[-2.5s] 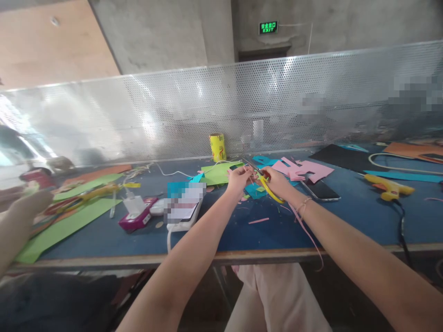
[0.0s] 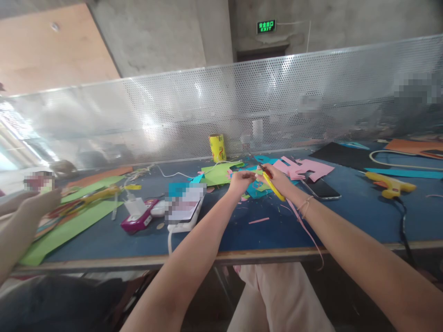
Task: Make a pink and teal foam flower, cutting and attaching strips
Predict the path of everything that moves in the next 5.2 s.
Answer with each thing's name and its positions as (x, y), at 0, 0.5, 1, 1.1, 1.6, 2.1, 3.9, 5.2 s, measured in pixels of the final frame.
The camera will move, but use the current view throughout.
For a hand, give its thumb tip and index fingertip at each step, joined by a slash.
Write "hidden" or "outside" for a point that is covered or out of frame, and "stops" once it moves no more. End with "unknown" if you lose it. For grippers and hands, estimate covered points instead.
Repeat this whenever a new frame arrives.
small pink foam piece: (255, 173) (247, 171) (247, 169) (247, 169) (248, 169) (249, 170) (245, 167) (248, 170)
left hand: (256, 178)/(256, 177) (248, 168)/(245, 169) (250, 170)/(248, 170) (250, 170)/(248, 170) (252, 170)/(248, 171) (253, 170)/(249, 171) (249, 168)/(248, 169) (252, 171)/(250, 171)
right hand: (257, 177)/(259, 172) (254, 182)/(257, 177) (256, 183)/(260, 179) (256, 183)/(260, 179) (256, 183)/(260, 180) (256, 183)/(260, 181) (255, 181)/(262, 186) (256, 181)/(259, 187)

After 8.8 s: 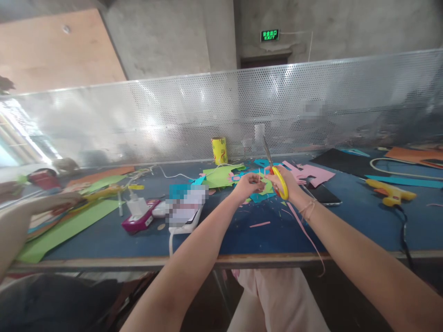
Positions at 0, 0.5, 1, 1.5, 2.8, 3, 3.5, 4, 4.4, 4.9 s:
yellow-handled scissors: (273, 169) (274, 167) (270, 172) (271, 170) (270, 179) stops
small pink foam piece: (262, 180) (261, 180) (253, 174) (259, 175) (245, 167) stops
left hand: (269, 184)/(262, 181) (267, 184)/(260, 182) (258, 174)/(251, 174) (261, 174)/(257, 178) (246, 168)/(242, 167) (247, 169)/(243, 167) stops
right hand: (262, 175)/(266, 170) (263, 174)/(266, 169) (260, 181)/(262, 175) (260, 176)/(263, 173) (268, 186)/(268, 179) (267, 188)/(268, 180) (265, 187)/(267, 180) stops

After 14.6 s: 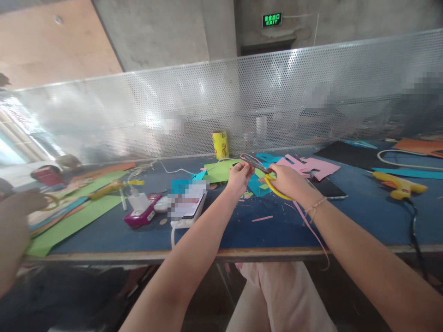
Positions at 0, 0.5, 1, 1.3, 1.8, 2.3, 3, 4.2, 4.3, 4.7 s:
left hand: (252, 162)/(249, 166) (251, 162)/(250, 167) (247, 164)/(245, 165) (240, 155)/(242, 159) (245, 157)/(242, 161) (240, 159)/(239, 162) (256, 167)/(254, 167) (248, 163)/(242, 162) stops

